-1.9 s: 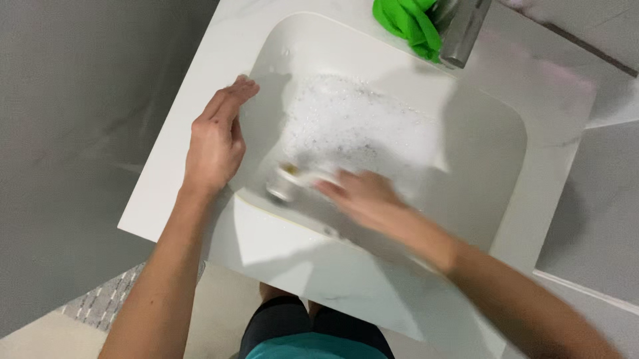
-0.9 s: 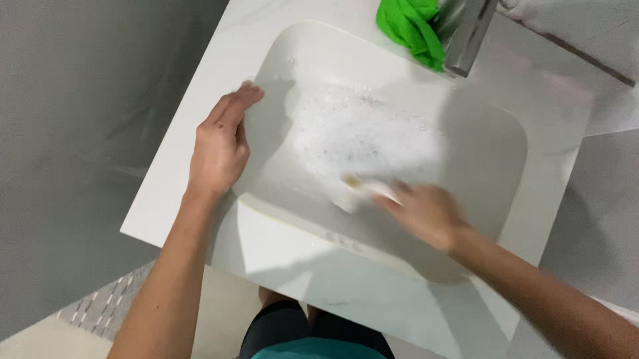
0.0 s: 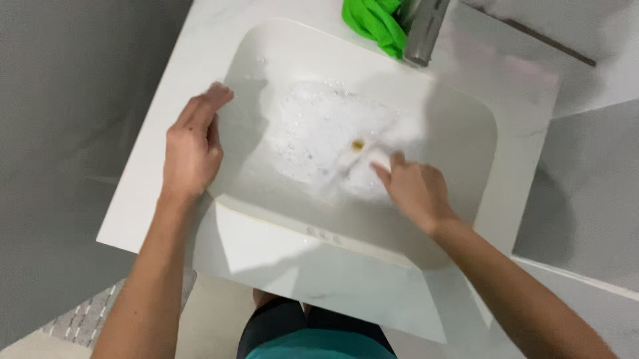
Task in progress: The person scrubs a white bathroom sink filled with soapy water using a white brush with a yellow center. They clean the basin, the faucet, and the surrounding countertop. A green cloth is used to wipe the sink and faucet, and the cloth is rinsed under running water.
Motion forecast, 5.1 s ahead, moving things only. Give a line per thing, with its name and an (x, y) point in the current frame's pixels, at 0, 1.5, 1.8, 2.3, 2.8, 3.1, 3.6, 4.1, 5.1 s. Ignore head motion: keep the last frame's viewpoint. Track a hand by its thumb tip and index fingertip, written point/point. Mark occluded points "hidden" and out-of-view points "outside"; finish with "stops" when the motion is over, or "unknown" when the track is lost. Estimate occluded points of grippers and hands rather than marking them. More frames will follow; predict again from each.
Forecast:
white scrub brush with yellow center: (364, 151) (415, 147) (417, 153) (334, 200) (456, 158) (435, 188) (402, 219) (408, 221) (340, 126)
left hand: (208, 122)/(230, 98) (337, 147)/(345, 141) (335, 123)/(339, 125) (336, 127)/(339, 119) (332, 125)/(337, 123) (331, 125)/(335, 118) (331, 127)/(335, 122) (329, 127)/(333, 119) (331, 141)/(315, 140)
right hand: (368, 177)/(393, 179) (415, 171)/(422, 192) (411, 182)/(416, 203) (353, 219)/(368, 222) (478, 176)/(476, 163) (437, 184)/(440, 176) (422, 202)/(416, 197) (426, 202)/(422, 194) (306, 185)/(316, 185)

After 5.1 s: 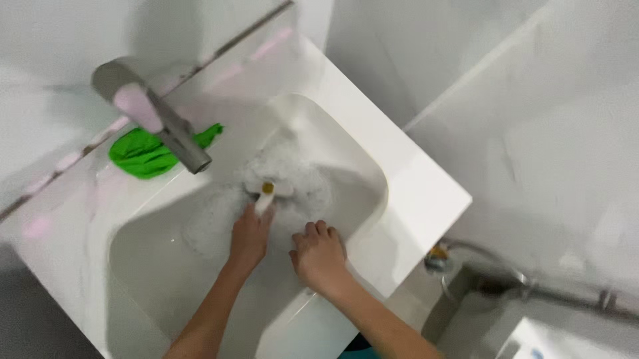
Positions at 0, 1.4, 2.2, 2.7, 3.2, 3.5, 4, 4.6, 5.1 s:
white scrub brush with yellow center: (266, 195) (321, 187) (326, 182) (334, 173) (306, 147) (304, 148) (345, 210) (346, 194) (341, 205)
left hand: (273, 212)/(265, 220) (315, 202)/(309, 201) (312, 188)/(298, 176) (318, 178)/(302, 171) (307, 171)/(288, 163) (310, 174)/(291, 169) (345, 215)/(324, 214) (339, 217)/(321, 219) (329, 226)/(325, 225)
right hand: (295, 256)/(301, 246) (336, 248)/(325, 248) (327, 251)/(315, 252) (323, 249)/(313, 251) (361, 199)/(369, 171) (387, 194)/(377, 170) (404, 194)/(391, 171) (399, 196)/(385, 172) (396, 198)/(383, 177)

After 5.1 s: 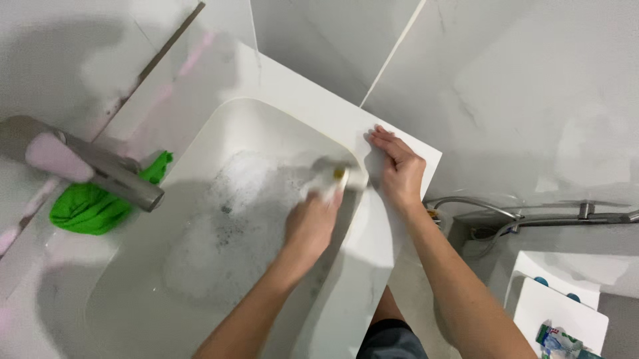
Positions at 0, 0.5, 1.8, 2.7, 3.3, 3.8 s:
white scrub brush with yellow center: (337, 179) (332, 197) (326, 219) (326, 233) (310, 231) (241, 140)
left hand: (332, 205)/(327, 205) (329, 208)/(320, 231) (323, 222)/(321, 248) (324, 242)/(319, 268) (311, 235)/(304, 259) (253, 149)/(241, 162)

